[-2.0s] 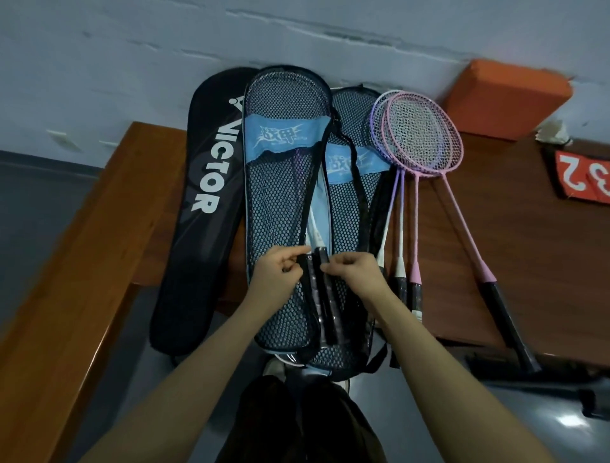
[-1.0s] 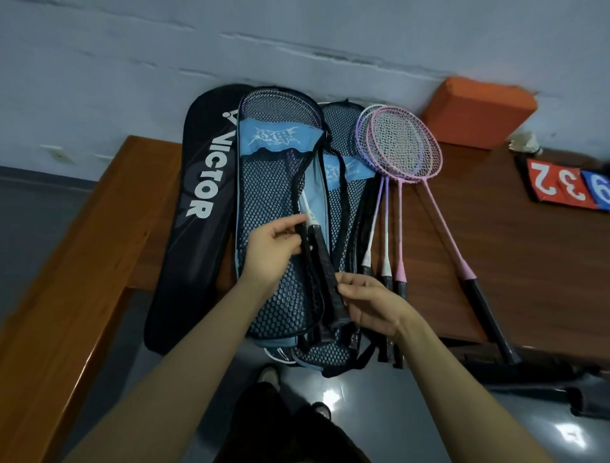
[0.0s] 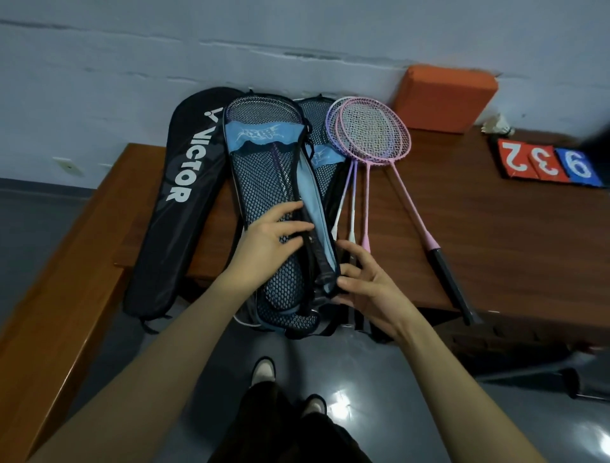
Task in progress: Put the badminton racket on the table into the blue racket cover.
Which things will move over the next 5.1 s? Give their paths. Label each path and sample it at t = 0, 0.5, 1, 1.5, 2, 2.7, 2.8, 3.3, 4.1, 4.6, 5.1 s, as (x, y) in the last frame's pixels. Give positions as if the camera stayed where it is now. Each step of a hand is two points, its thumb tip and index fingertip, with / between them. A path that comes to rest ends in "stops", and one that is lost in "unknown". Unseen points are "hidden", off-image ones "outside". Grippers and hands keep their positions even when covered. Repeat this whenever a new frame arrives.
blue mesh racket cover: (278, 199) (299, 193) (314, 186) (317, 187) (305, 180) (290, 173) (289, 174) (284, 155) (292, 151) (288, 139) (286, 139)
pair of purple and white rackets with black grips: (291, 196) (306, 193) (322, 185) (323, 193) (310, 182) (294, 176) (293, 177) (290, 158) (297, 153) (289, 142) (287, 143)
left hand: (300, 236)/(311, 224) (317, 227)/(331, 220) (340, 221)/(349, 209) (351, 233)/(355, 227) (310, 194)/(307, 183) (262, 169)/(258, 168) (262, 174)/(257, 170) (270, 138)/(268, 137) (291, 99)/(288, 84) (286, 98)/(286, 72) (282, 97)/(280, 73)
right hand: (335, 283)/(332, 245) (343, 266)/(354, 257) (373, 260)/(380, 238) (375, 273)/(374, 256) (351, 208)/(352, 201) (302, 151)/(317, 147) (303, 151)/(318, 147) (304, 127)/(308, 124) (296, 118)/(296, 116) (293, 81)/(303, 67) (301, 79)/(301, 79)

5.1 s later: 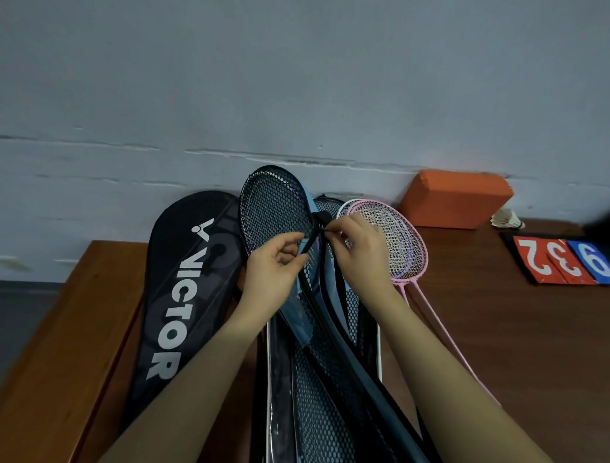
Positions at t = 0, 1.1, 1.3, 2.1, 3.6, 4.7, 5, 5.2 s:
blue mesh racket cover: (319, 315) (325, 312) (329, 316) (354, 345) (366, 372) (350, 351) (352, 349) (342, 357)
pair of purple and white rackets with black grips: (321, 320) (328, 317) (332, 321) (357, 351) (370, 376) (354, 355) (353, 355) (341, 363)
left hand: (308, 255)/(307, 233) (304, 222)/(306, 218) (330, 257)/(342, 243) (346, 304)/(351, 284) (381, 364)/(384, 359) (354, 388)/(326, 360) (347, 379)/(327, 348) (326, 378)/(318, 348)
right hand: (330, 232)/(329, 231) (358, 305)/(355, 302) (363, 300)/(360, 297) (400, 364)/(399, 363) outside (411, 387)/(408, 359) (403, 375)/(400, 348) (372, 354)/(375, 324)

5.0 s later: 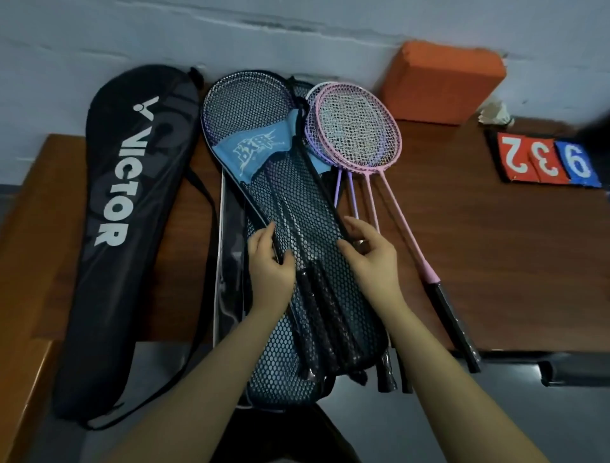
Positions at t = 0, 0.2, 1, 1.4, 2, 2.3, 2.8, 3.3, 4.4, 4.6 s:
blue mesh racket cover: (289, 212) (277, 218) (97, 204) (92, 230) (115, 230) (121, 225) (136, 229) (128, 234) stops
pair of purple and white rackets with black grips: (290, 218) (276, 223) (91, 204) (85, 230) (109, 230) (118, 227) (132, 233) stops
blue mesh racket cover: (276, 329) (276, 329) (276, 329) (276, 329) (276, 329) (276, 329) (276, 329) (276, 329) (288, 229) (283, 227)
left hand: (290, 247)/(273, 221) (265, 241)/(259, 215) (43, 213)/(51, 188) (42, 252)/(41, 226) (87, 253)/(72, 229) (97, 229)/(82, 209) (112, 241)/(101, 221) (169, 249)/(163, 232) (266, 240)/(259, 214) (262, 239)/(254, 212)
right hand: (341, 241)/(342, 217) (314, 223)/(322, 197) (116, 186)/(122, 168) (120, 231)/(126, 217) (129, 244)/(144, 216) (137, 243)/(148, 213) (150, 250)/(165, 228) (235, 245)/(238, 228) (316, 233)/(326, 227) (312, 233)/(324, 216)

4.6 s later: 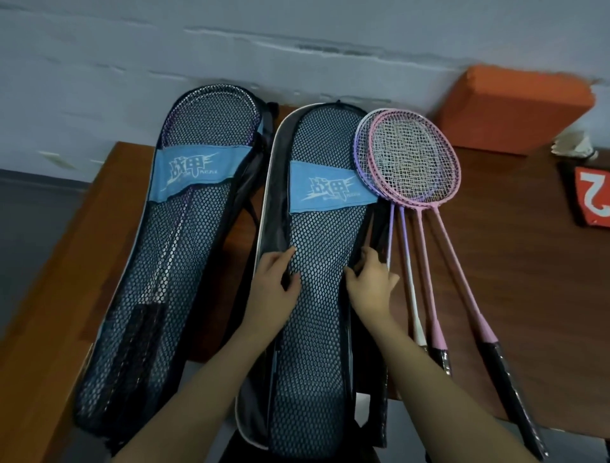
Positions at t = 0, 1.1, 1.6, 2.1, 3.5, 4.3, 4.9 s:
blue mesh racket cover: (319, 260) (280, 270) (271, 278) (266, 292) (352, 260) (328, 250) (331, 253)
pair of pink badminton rackets: (440, 258) (440, 258) (440, 258) (440, 258) (440, 258) (438, 266) (425, 269)
left hand: (297, 271)/(291, 242) (245, 230)/(235, 201) (253, 253)/(244, 230) (292, 246)/(292, 226) (306, 221)/(314, 198) (332, 223)/(329, 190) (340, 227)/(337, 194)
right hand: (349, 265)/(363, 248) (330, 235)/(325, 233) (296, 259)/(290, 258) (285, 290)/(281, 290) (373, 193)/(380, 169) (417, 232)/(418, 215) (435, 259)/(432, 241)

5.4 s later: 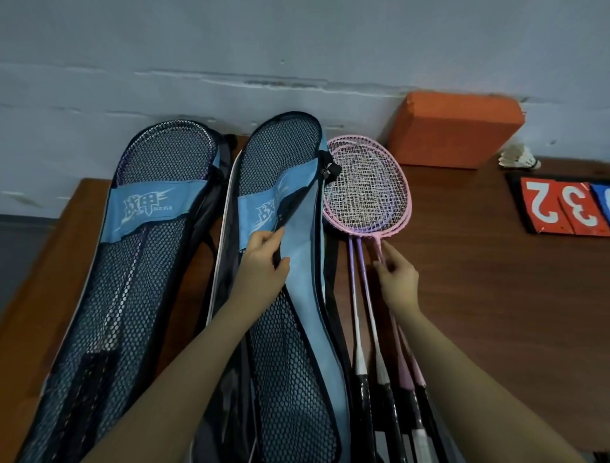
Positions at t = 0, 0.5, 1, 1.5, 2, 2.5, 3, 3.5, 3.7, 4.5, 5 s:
blue mesh racket cover: (284, 277) (289, 288) (304, 281) (294, 291) (271, 308) (252, 296) (253, 278) (259, 289) (261, 293) (248, 325) (232, 324)
pair of pink badminton rackets: (389, 282) (434, 274) (439, 316) (413, 351) (345, 359) (293, 317) (293, 287) (295, 313) (298, 320) (288, 333) (270, 299)
left hand: (285, 254)/(279, 221) (299, 250)/(292, 217) (313, 217)/(301, 192) (292, 240)/(280, 210) (293, 273)/(290, 242) (244, 302)/(245, 268) (243, 281)/(246, 256) (292, 359)/(285, 329) (300, 382)/(283, 342) (249, 391)/(254, 363) (223, 379)/(230, 354)
right hand: (376, 263)/(383, 242) (430, 268)/(432, 237) (422, 309)/(423, 284) (399, 341)/(396, 319) (334, 351)/(335, 326) (282, 303)/(288, 292) (285, 277)/(291, 270) (315, 384)/(327, 359) (310, 399)/(317, 371) (289, 404)/(317, 373) (267, 340)/(285, 330)

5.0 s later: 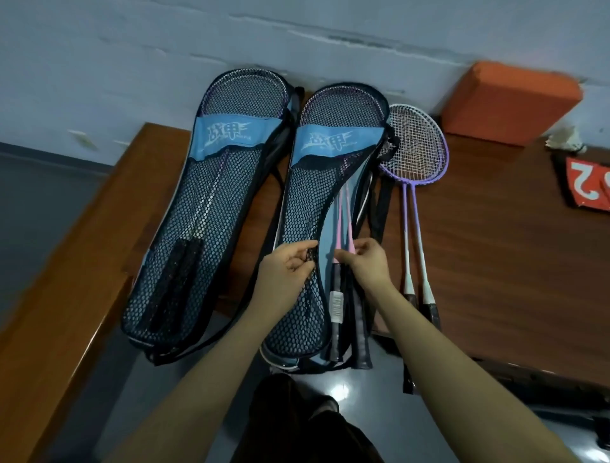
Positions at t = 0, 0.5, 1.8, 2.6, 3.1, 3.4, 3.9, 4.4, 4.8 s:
blue mesh racket cover: (322, 215) (321, 220) (335, 221) (366, 233) (379, 226) (371, 215) (359, 200) (351, 212) (353, 200)
pair of pink badminton rackets: (344, 212) (340, 220) (339, 212) (364, 220) (377, 222) (371, 220) (364, 214) (359, 226) (358, 218)
left hand: (308, 260)/(317, 240) (338, 312)/(314, 271) (342, 289)/(326, 262) (370, 274)/(374, 258) (397, 305)/(399, 270) (368, 260)/(364, 237) (351, 183)/(345, 163) (342, 209)/(332, 198) (349, 168)/(347, 160)
right hand: (333, 250)/(348, 247) (352, 293)/(360, 283) (350, 282)/(351, 292) (391, 332)/(394, 321) (433, 319)/(425, 314) (411, 266)/(414, 259) (371, 170)/(390, 160) (379, 187)/(385, 173) (384, 160)/(386, 154)

